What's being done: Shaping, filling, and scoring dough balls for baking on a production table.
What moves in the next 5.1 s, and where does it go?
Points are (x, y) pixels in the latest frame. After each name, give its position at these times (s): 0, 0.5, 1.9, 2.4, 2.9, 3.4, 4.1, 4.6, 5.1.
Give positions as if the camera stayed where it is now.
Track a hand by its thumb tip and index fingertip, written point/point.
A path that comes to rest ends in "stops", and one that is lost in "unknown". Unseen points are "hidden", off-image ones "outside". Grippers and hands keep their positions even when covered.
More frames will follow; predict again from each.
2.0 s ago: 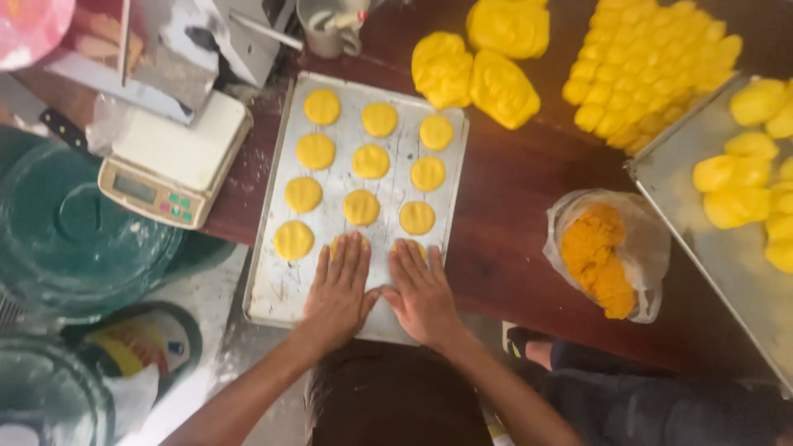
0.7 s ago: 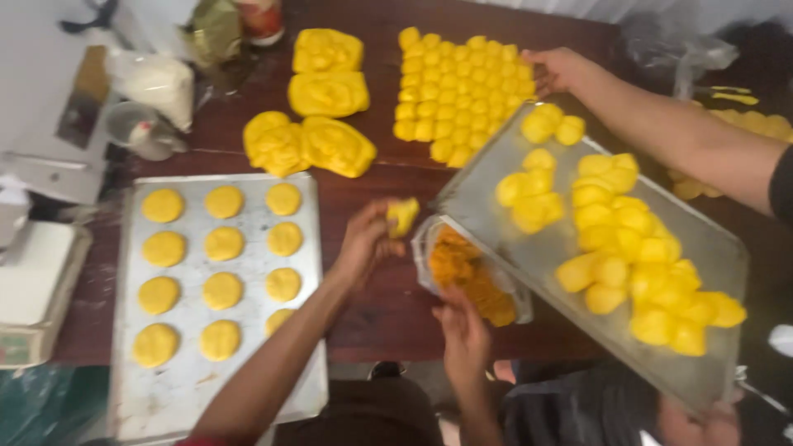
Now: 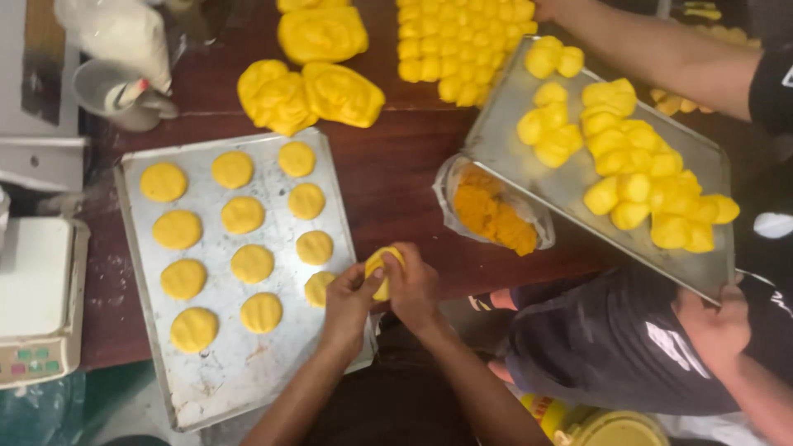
yellow dough ball: (383, 271) hidden (477, 238) (427, 260) (452, 269) (437, 273) (418, 274) (424, 275) (419, 265)
left hand: (379, 270)/(387, 270) (491, 206)/(488, 175) (462, 242)/(457, 222) (420, 253)/(422, 239) (427, 283)/(434, 245) (412, 265)/(408, 261) (405, 278)/(414, 258) (399, 272)/(400, 256) (403, 265)/(405, 250)
right hand: (388, 257)/(391, 250) (517, 258)/(517, 243) (469, 228)/(457, 214) (432, 244)/(427, 232) (455, 267)/(439, 240) (432, 281)/(428, 247) (419, 277)/(419, 256) (422, 273)/(424, 258) (421, 267)/(422, 256)

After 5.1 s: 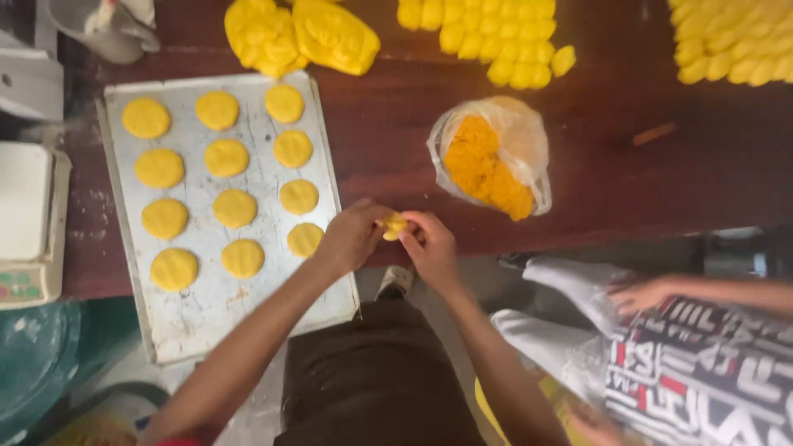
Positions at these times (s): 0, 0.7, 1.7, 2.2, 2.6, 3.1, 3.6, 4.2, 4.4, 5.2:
yellow dough ball: (394, 227) hidden (258, 308) (178, 332) (184, 319) (186, 313) (189, 306) stops
yellow dough ball: (470, 47) (470, 47) (470, 47) (470, 47) (470, 47) (470, 47) (470, 47) (441, 50) (424, 152) (434, 248)
left hand: (383, 231)/(388, 216) (339, 266)/(344, 250) (208, 353)/(187, 330) (133, 375)/(116, 357) (140, 368)/(107, 340) (204, 347)/(152, 317) (386, 127)/(383, 100) (437, 54)/(437, 49) (422, 145)/(417, 142) (435, 230)/(441, 230)
right hand: (404, 236)/(406, 225) (362, 184)/(394, 142) (249, 328)/(241, 311) (160, 348)/(146, 327) (189, 328)/(183, 310) (288, 289)/(287, 264) (463, 233)/(461, 216) (504, 236)/(494, 226) (480, 208)/(469, 192) (464, 240)/(452, 236)

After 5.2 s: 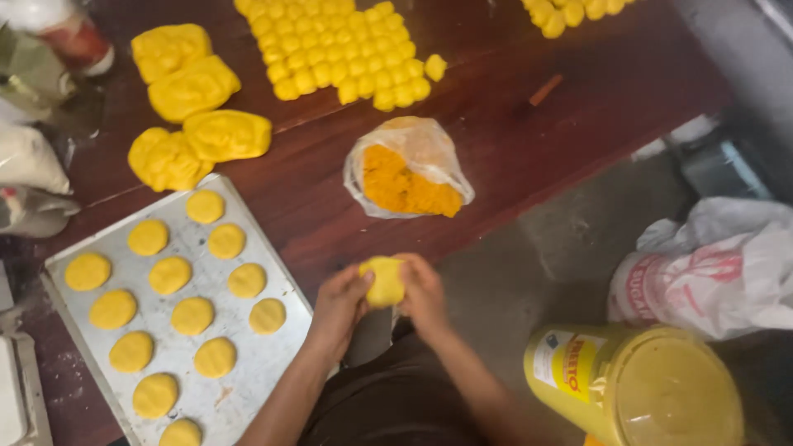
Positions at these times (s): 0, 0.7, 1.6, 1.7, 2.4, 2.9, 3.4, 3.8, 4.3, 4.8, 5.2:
yellow dough ball: (383, 281) (439, 181) (411, 182) (410, 179) (397, 194) (379, 210) (348, 248) (353, 276) (342, 289) (353, 294) (356, 293)
left hand: (368, 267)/(378, 264) (445, 198)/(449, 183) (415, 178)/(415, 172) (411, 176)/(413, 173) (379, 194)/(387, 190) (371, 209)/(369, 192) (329, 250)/(335, 237) (336, 293)/(337, 269) (333, 287)/(334, 277) (343, 300)/(347, 289) (343, 301)/(341, 281)
right hand: (403, 264)/(393, 264) (512, 244)/(503, 238) (428, 187)/(433, 164) (429, 184)/(432, 165) (414, 180)/(400, 198) (389, 205)/(380, 186) (362, 245)/(357, 235) (370, 273)/(361, 264) (344, 280)/(342, 274) (356, 299)/(352, 287) (366, 294)/(362, 273)

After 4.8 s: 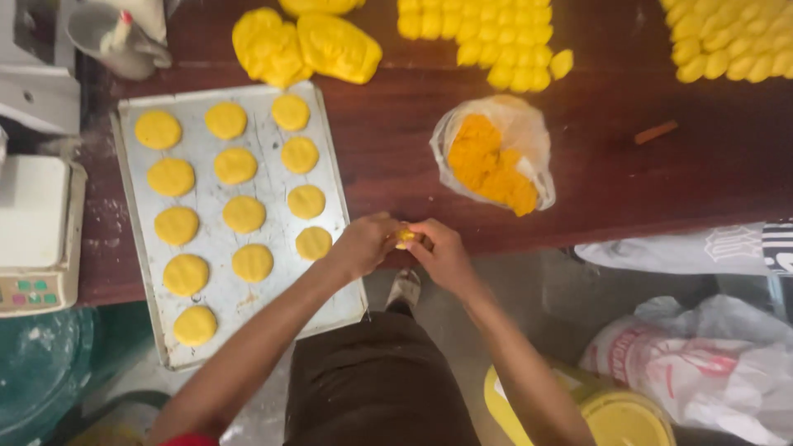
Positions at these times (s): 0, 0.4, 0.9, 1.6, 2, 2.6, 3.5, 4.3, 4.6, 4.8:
yellow dough ball: (405, 237) (408, 237) (408, 233) (407, 234) (405, 257) (204, 340) hidden (235, 307) stops
left hand: (397, 239)/(403, 230) (395, 240)/(398, 221) (397, 227)/(395, 221) (395, 244)/(390, 218) (397, 257)/(391, 240) (179, 359)/(154, 332) (191, 361)/(180, 317) (254, 319)/(227, 267) (273, 292)/(246, 244) (274, 242)/(236, 203)
right hand: (408, 242)/(408, 230) (417, 241)/(419, 220) (421, 232)/(420, 226) (395, 183)/(401, 154) (438, 234)/(433, 214) (227, 361)/(214, 340) (204, 355)/(211, 307) (256, 297)/(273, 240) (272, 281)/(282, 229) (268, 249)/(276, 199)

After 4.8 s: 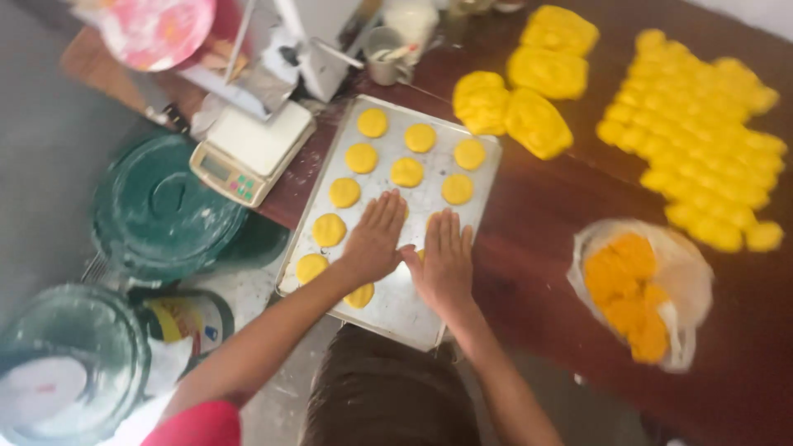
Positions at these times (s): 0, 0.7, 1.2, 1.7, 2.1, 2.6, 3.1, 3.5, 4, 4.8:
yellow dough ball: (763, 235) (763, 235) (763, 235) (779, 223) (703, 274) (526, 268) (550, 279) (534, 279) (520, 297) (656, 289)
left hand: (409, 250)/(401, 204) (359, 212)/(341, 169) (616, 217)/(626, 204) outside (748, 278)/(760, 268) (514, 269)/(528, 258) (533, 271)/(545, 265) (512, 269)/(518, 263) (519, 289)/(519, 294) (672, 338)/(694, 304)
right hand: (403, 254)/(434, 219) (486, 283)/(508, 268) (605, 319)/(606, 316) (621, 315)/(624, 311) (671, 335)/(657, 322) (566, 286)/(587, 283) (618, 328)/(637, 319) (617, 331)/(637, 322) (542, 303)/(551, 300) (696, 387)/(691, 371)

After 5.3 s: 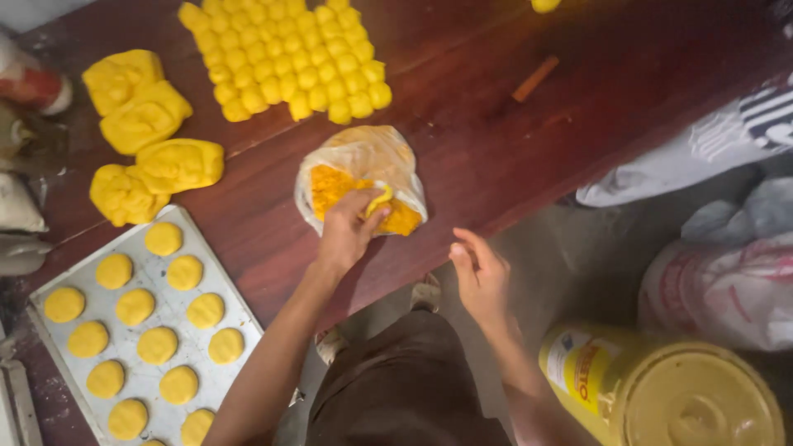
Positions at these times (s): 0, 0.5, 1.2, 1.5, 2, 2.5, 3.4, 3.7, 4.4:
yellow dough ball: (379, 201) (348, 240) (350, 226) (327, 248) (326, 242) (310, 258) (301, 298) (306, 288) (313, 291)
left hand: (384, 211)/(380, 194) (343, 237)/(358, 228) (332, 221)/(349, 217) (307, 243)/(324, 237) (305, 248)/(318, 230) (294, 272)/(294, 245) (306, 299)/(303, 282) (293, 307)/(284, 286) (309, 298)/(311, 288)
right hand: (455, 248)/(457, 232) (347, 273)/(363, 238) (375, 227)/(376, 210) (354, 218)/(356, 204) (343, 238)/(340, 235) (324, 254)/(317, 237) (306, 308)/(300, 293) (323, 294)/(317, 272) (319, 294)/(314, 289)

